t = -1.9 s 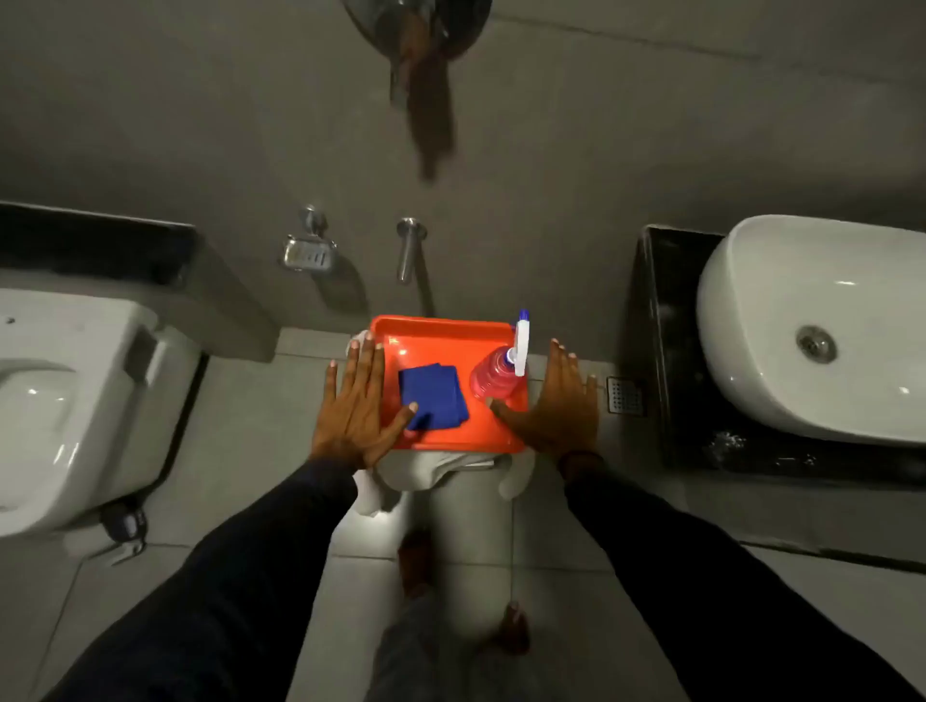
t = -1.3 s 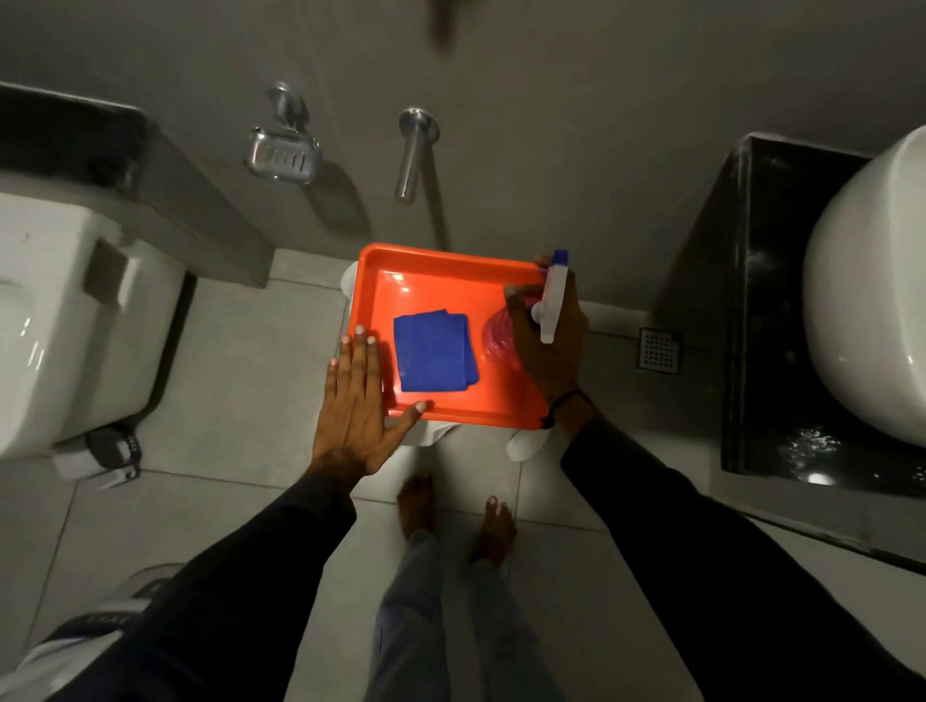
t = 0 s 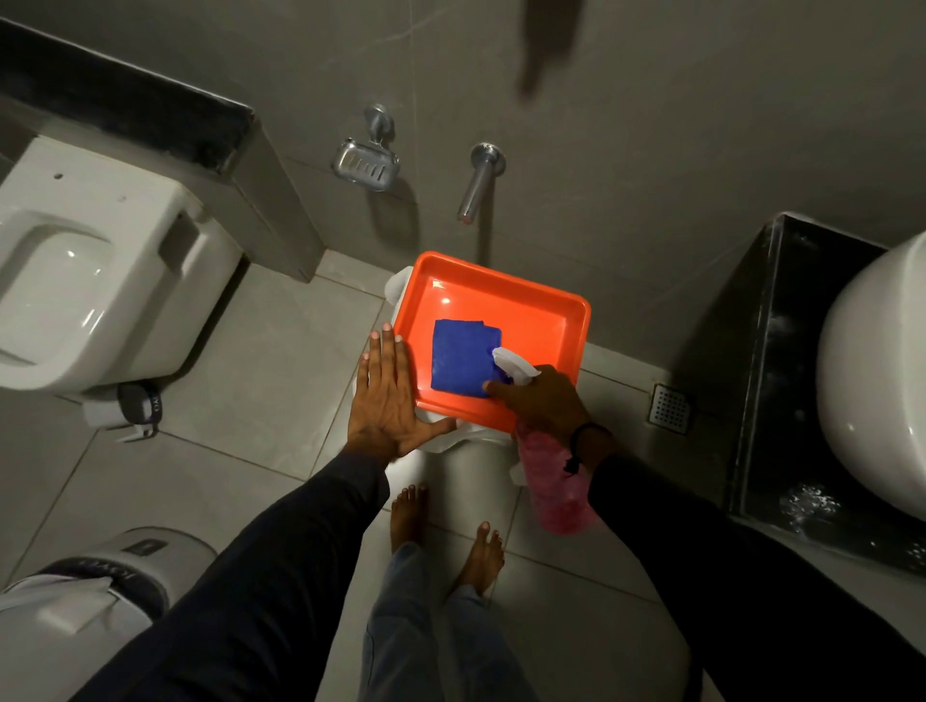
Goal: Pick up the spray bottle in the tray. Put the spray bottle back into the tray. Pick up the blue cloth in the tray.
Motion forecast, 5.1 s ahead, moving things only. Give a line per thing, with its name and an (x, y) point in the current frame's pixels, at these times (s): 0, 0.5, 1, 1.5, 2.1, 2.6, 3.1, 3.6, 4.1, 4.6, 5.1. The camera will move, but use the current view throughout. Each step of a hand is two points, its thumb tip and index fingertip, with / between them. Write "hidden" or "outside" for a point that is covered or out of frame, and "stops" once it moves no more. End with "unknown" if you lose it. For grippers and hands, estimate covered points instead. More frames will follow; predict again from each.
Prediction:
pink spray bottle: (550, 460) (550, 467) (552, 476) (557, 481) (567, 467) (557, 348) (546, 348) (556, 345) stops
left hand: (460, 418)/(398, 341) (459, 415)/(397, 341) (460, 417)/(398, 340) (460, 419)/(399, 340) (460, 418)/(397, 342) (461, 420)/(400, 344) (462, 413)/(398, 341) (461, 414)/(400, 342) (451, 361)/(438, 352) (445, 349)/(438, 349) (444, 368)/(448, 372)
right hand: (485, 383)/(507, 383) (495, 391)/(515, 390) (496, 404)/(520, 408) (506, 406)/(529, 407) (531, 387)/(542, 399) (561, 289)/(567, 280) (551, 318)/(569, 310) (529, 404)/(571, 393) (475, 373)/(489, 357) (485, 369)/(491, 355) (482, 383)/(496, 366)

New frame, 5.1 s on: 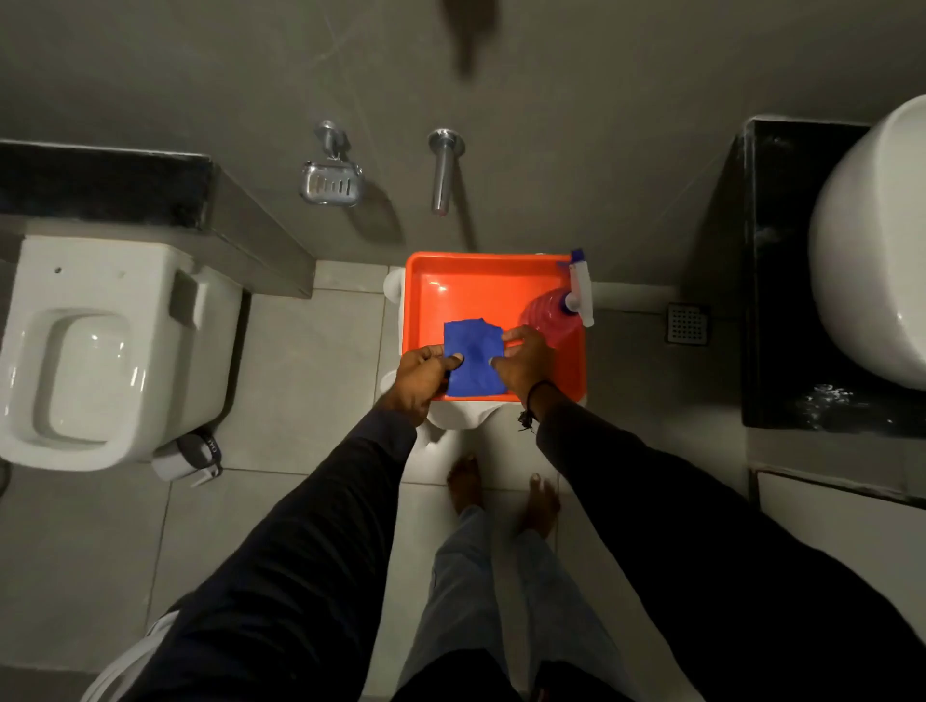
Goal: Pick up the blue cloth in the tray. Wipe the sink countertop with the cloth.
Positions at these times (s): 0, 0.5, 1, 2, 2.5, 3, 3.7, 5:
blue cloth: (475, 358) (522, 371) (732, 447) (830, 443) (814, 423) (818, 418) (825, 415) (848, 413)
left hand: (458, 362)/(463, 363) (498, 379)/(510, 361) (717, 444)/(714, 424) (820, 429)/(785, 409) (799, 412)/(778, 401) (793, 408)/(779, 397) (776, 380)/(790, 342) (804, 355)/(911, 300)
right hand: (496, 366)/(505, 346) (535, 367)/(529, 356) (761, 463)/(754, 432) (857, 453)/(854, 433) (843, 426)/(845, 424) (848, 423)/(868, 419) (772, 458)/(814, 392) (824, 450)/(846, 397)

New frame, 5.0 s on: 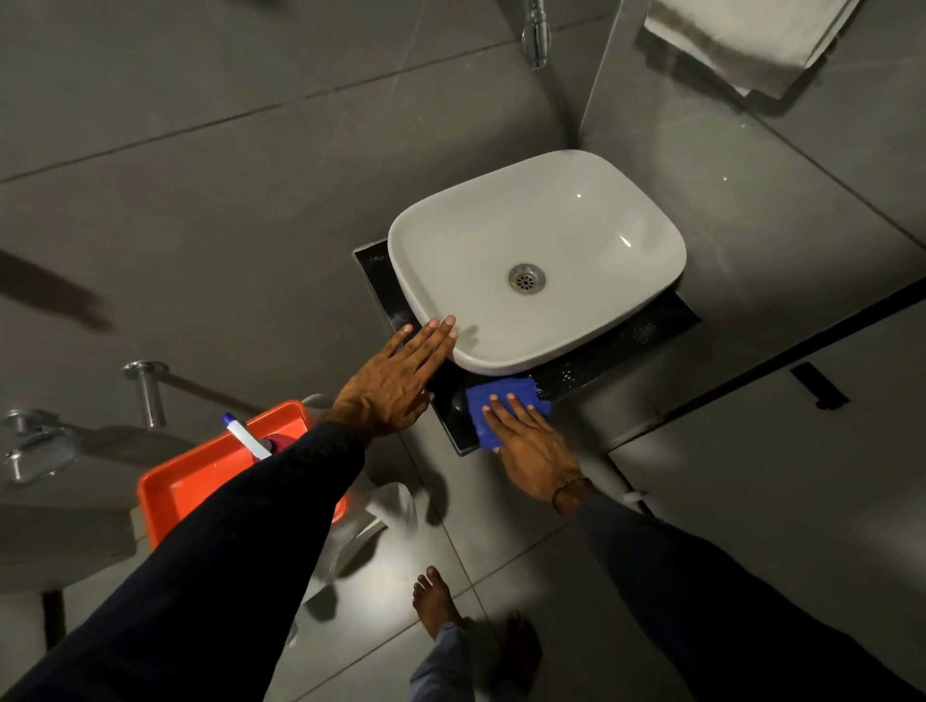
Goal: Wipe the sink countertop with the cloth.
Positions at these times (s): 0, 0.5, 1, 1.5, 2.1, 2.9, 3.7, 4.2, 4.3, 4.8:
blue cloth: (505, 408) (521, 406) (570, 385) (589, 375) (673, 331) (685, 317) (577, 383) (686, 318) stops
left hand: (428, 395)/(448, 331) (449, 391)/(449, 329) (464, 390)/(448, 329) (458, 402)/(444, 333) (455, 408)/(440, 336) (463, 408)/(439, 338) stops
right hand: (503, 444)/(492, 399) (519, 439)/(517, 394) (565, 418)/(556, 375) (593, 400)/(581, 362) (660, 357)/(658, 322) (671, 341)/(671, 309) (584, 415)/(568, 375) (678, 343)/(677, 310) stops

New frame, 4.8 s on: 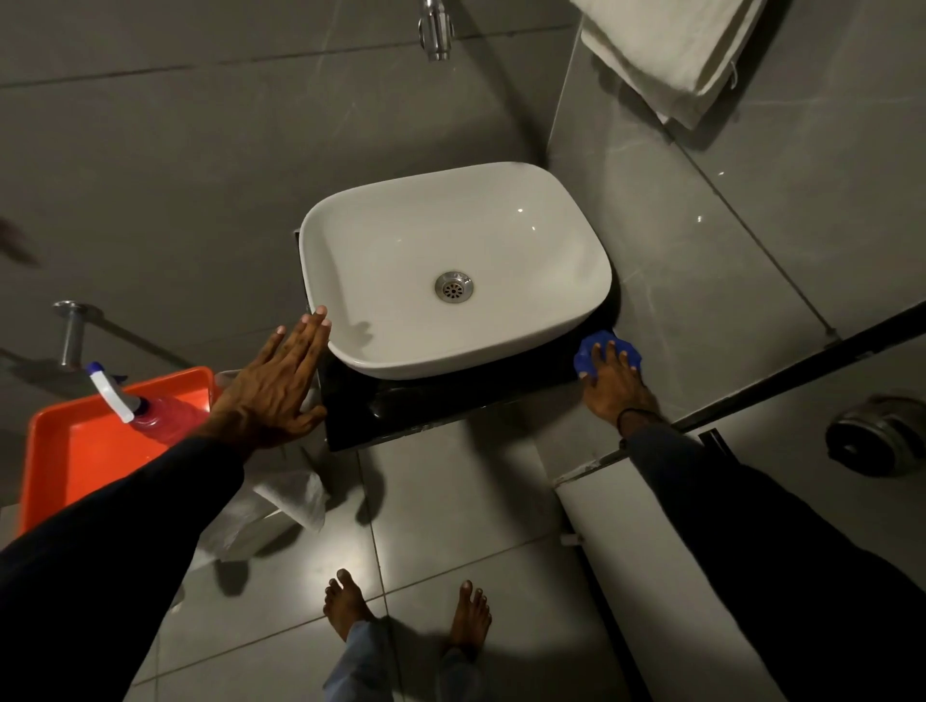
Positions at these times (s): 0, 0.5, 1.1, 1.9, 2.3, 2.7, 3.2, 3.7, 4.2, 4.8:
blue cloth: (606, 356) (506, 389) (357, 410) (375, 419) (365, 423) (371, 426) (373, 426) (321, 393) (320, 376) (310, 345)
left hand: (324, 407)/(319, 327) (330, 411)/(321, 325) (325, 400)/(323, 321) (321, 402)/(323, 319) (321, 407)/(316, 349) (380, 465)/(372, 416) (390, 468)/(370, 418) (335, 420)/(309, 385) (327, 411)/(322, 368) (302, 370)/(313, 332)
right hand: (589, 375)/(601, 345) (478, 419)/(484, 378) (338, 451)/(328, 407) (357, 465)/(351, 413) (381, 452)/(369, 404) (414, 417)/(411, 402) (427, 382)/(440, 324) (357, 371)/(377, 313) (342, 352)/(380, 309) (351, 351)/(388, 313)

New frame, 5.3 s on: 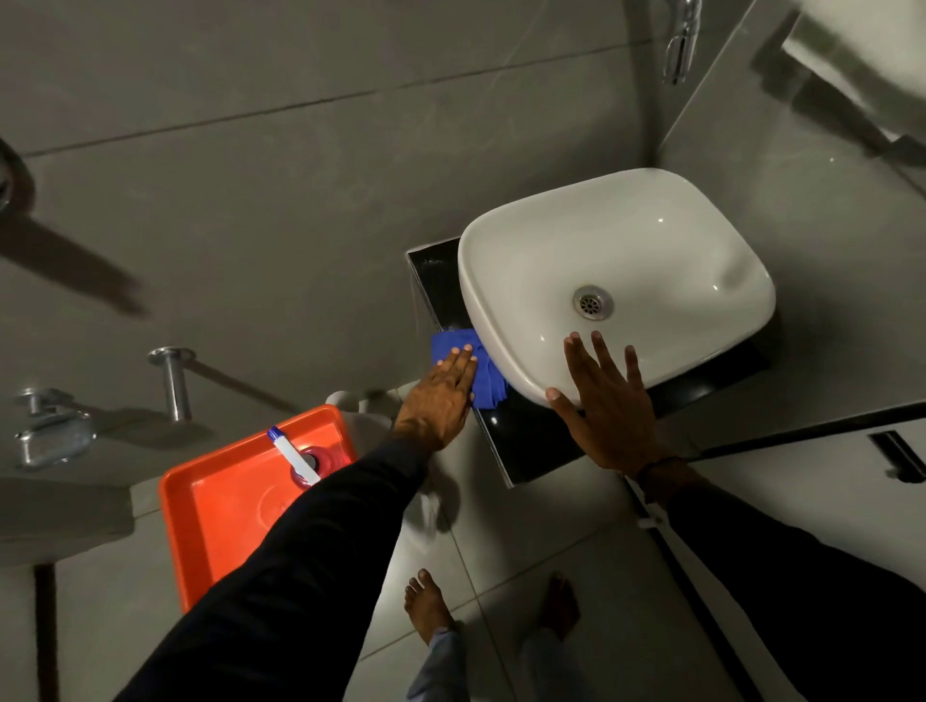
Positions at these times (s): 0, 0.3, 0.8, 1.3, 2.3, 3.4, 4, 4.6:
blue cloth: (469, 366) (456, 343) (436, 297) (434, 289) (430, 260) (479, 388) (517, 459) (522, 462)
left hand: (468, 391)/(466, 351) (460, 374)/(456, 333) (442, 320)/(435, 284) (442, 317)/(437, 282) (437, 287)/(431, 255) (478, 424)/(480, 378) (519, 495)/(516, 446) (517, 499)/(518, 446)
right hand: (553, 391)/(573, 342) (553, 392)/(574, 342) (552, 392)/(572, 343) (538, 374)/(567, 322) (533, 360)/(565, 309) (536, 360)/(568, 313) (565, 409)/(583, 348) (590, 489)/(594, 467)

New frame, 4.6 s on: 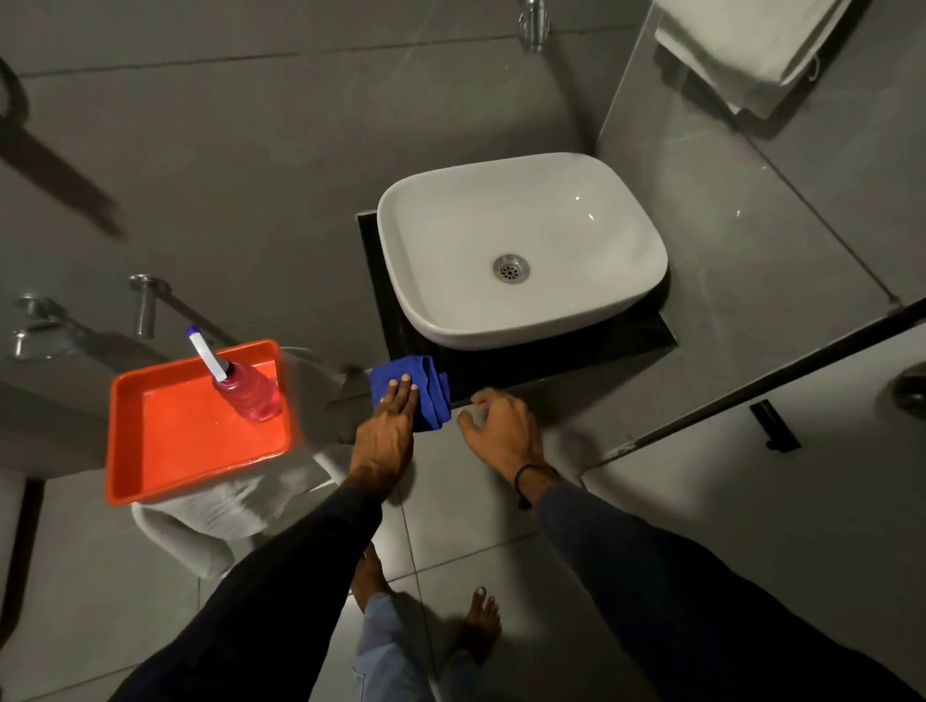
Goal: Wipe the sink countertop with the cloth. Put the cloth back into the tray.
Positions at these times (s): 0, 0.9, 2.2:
blue cloth: (411, 391) (396, 421) (161, 433)
left hand: (400, 422)/(409, 376) (374, 427)/(373, 427) (135, 448)/(142, 445)
right hand: (457, 412)/(471, 399) (413, 434)/(423, 432) (188, 439)/(187, 441)

